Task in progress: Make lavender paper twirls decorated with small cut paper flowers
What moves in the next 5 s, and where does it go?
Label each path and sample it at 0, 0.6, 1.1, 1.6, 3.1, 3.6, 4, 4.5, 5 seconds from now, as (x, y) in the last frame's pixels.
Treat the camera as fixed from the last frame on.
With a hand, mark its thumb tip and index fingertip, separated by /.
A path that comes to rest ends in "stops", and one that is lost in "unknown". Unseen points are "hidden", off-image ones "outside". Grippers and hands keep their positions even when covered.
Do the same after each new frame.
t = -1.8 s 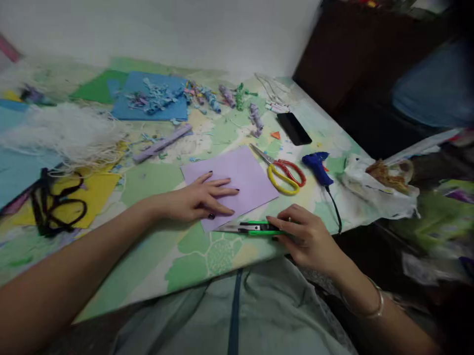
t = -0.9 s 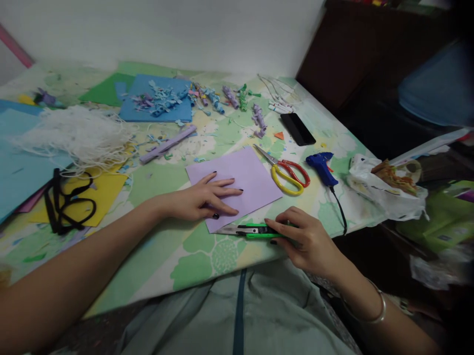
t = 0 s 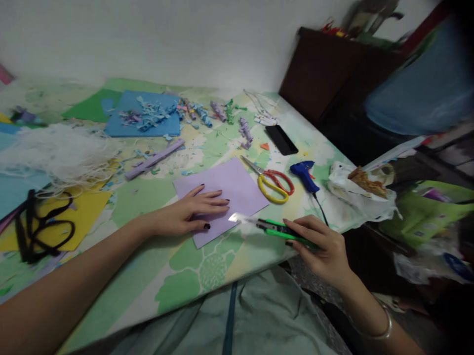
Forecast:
green utility knife: (280, 231) (281, 173) (279, 174) stops
lavender paper sheet: (222, 197) (221, 191) (222, 194) (219, 195) (206, 152) stops
long lavender paper strip: hidden hidden hidden hidden (223, 205) (204, 186) (197, 180) (203, 169) (205, 171)
left hand: (210, 223)/(232, 211) (224, 224)/(227, 219) (228, 230)/(229, 221) (228, 227)/(229, 223) (200, 155)/(196, 171) (209, 176)/(209, 174) (190, 166)/(169, 170) (210, 183)/(202, 175) (210, 184)/(204, 177)
right hand: (294, 236)/(283, 222) (287, 182)/(287, 171) (235, 168)/(229, 160) (243, 222)/(223, 203) (230, 180)/(221, 194) (213, 197)/(207, 206) (206, 197)/(203, 199) (214, 184)/(213, 183) (212, 184)/(218, 185)

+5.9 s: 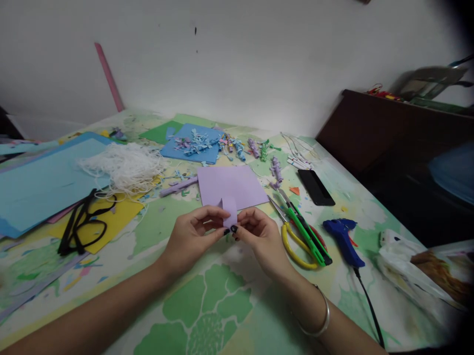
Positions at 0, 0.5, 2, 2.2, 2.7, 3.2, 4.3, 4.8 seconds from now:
green utility knife: (304, 230) (304, 230) (304, 230) (304, 230) (304, 230) (304, 230) (295, 209) (320, 211)
long lavender paper strip: (230, 211) (230, 212) (229, 212) (229, 212) (228, 210) (228, 211) (219, 208) (219, 205)
left hand: (231, 228)/(228, 218) (231, 230)/(230, 217) (231, 230)/(227, 213) (231, 230)/(227, 213) (229, 230)/(229, 213) (226, 233)/(229, 211) (227, 226)/(225, 229) (228, 224)/(225, 223)
right hand: (232, 229)/(238, 221) (231, 226)/(237, 224) (231, 227)/(240, 223) (231, 228)/(240, 221) (230, 236)/(237, 221) (233, 233)/(245, 217) (292, 221)/(295, 210) (314, 222)/(313, 212)

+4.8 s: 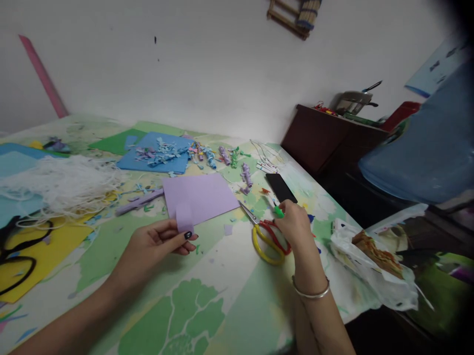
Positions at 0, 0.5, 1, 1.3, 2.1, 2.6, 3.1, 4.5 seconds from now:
green utility knife: (278, 210) (275, 226) stops
long lavender paper strip: (184, 217) (176, 217) (166, 212) (167, 212) (177, 221) stops
scissors with yellow and red handles: (264, 233) (257, 234) (249, 206) (222, 250) (209, 257) (202, 260) (198, 259) (201, 261)
left hand: (194, 235)/(192, 234) (183, 226)/(183, 230) (175, 221)/(172, 224) (169, 214)/(173, 223) (180, 222)/(179, 239) stops
right hand: (280, 220)/(278, 211) (263, 239)/(265, 222) (246, 222)/(247, 202) (213, 280)/(215, 256) (217, 283)/(204, 268) (205, 296)/(208, 273) (202, 301)/(206, 272) (185, 289)/(201, 270)

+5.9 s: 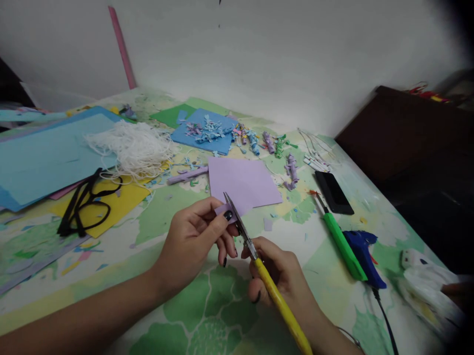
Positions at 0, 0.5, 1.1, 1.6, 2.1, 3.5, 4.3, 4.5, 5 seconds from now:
long lavender paper strip: (227, 209) (227, 209) (218, 242) (209, 276) stops
scissors with yellow and red handles: (260, 264) (260, 264) (279, 250) (266, 254) (260, 254) (260, 257) (260, 256) (260, 256) (267, 248)
small lavender paper piece: hidden hidden (224, 213) (237, 214) (236, 216) (230, 208) (228, 206) (227, 206) (231, 209)
left hand: (235, 212)/(232, 224) (234, 212)/(233, 227) (233, 219)/(217, 236) (240, 215)/(228, 202) (243, 217)/(233, 216) (236, 208)/(227, 206) stops
right hand: (233, 288)/(248, 270) (231, 289)/(247, 272) (255, 259)/(264, 237) (243, 262)/(258, 243) (244, 258)/(257, 240) (248, 252)/(257, 244) (245, 257)/(255, 248) (244, 257)/(255, 249) (243, 254)/(262, 241)

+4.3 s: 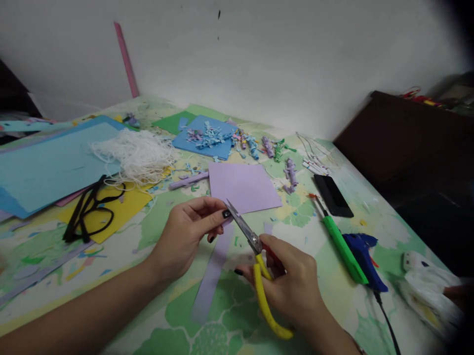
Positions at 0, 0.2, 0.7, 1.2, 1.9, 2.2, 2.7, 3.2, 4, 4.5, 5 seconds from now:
scissors with yellow and red handles: (260, 260) (260, 260) (266, 252) (262, 254) (261, 255) (262, 256) (261, 257) (260, 257) (260, 256) (265, 253) (260, 256)
small lavender paper piece: (228, 211) (228, 211) (231, 214) (233, 217) (235, 224) (233, 222) (231, 216) (230, 213) (229, 212) (231, 214) (231, 219)
left hand: (235, 213)/(227, 209) (235, 213)/(227, 210) (232, 213)/(227, 211) (238, 222)/(231, 212) (241, 228)/(237, 226) (239, 224)/(234, 225) (235, 219)/(231, 217) (233, 216)/(228, 213) (232, 216)/(227, 211) (235, 216)/(229, 211) (237, 224)/(234, 213)
right hand: (245, 261)/(255, 252) (244, 261)/(255, 253) (244, 258)/(262, 245) (248, 260)/(259, 241) (251, 257)/(258, 238) (251, 256)/(258, 240) (250, 258)/(257, 242) (247, 259)/(256, 243) (241, 264)/(255, 247) (243, 261)/(260, 242) (249, 261)/(257, 245)

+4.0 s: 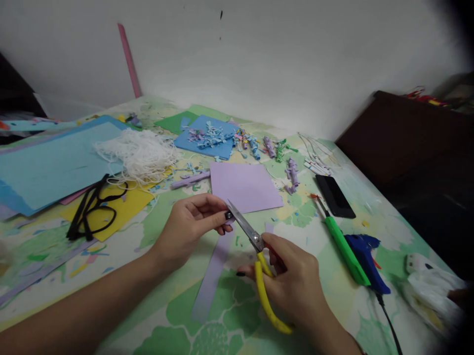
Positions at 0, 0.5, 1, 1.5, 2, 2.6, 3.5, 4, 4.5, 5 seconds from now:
left hand: (233, 216)/(228, 210) (236, 216)/(231, 211) (238, 224)/(235, 212) (237, 223)/(233, 210) (234, 220)/(227, 207) (234, 220)/(226, 200) (230, 213)/(223, 198) (231, 213)/(224, 201) (231, 214)/(224, 201) (232, 215)/(228, 205)
right hand: (242, 264)/(256, 247) (243, 260)/(261, 242) (250, 261)/(258, 244) (252, 260)/(257, 243) (251, 260)/(256, 246) (250, 260)/(255, 248) (248, 262)/(256, 254) (248, 260)/(255, 253) (249, 262)/(257, 253) (247, 267)/(260, 265)

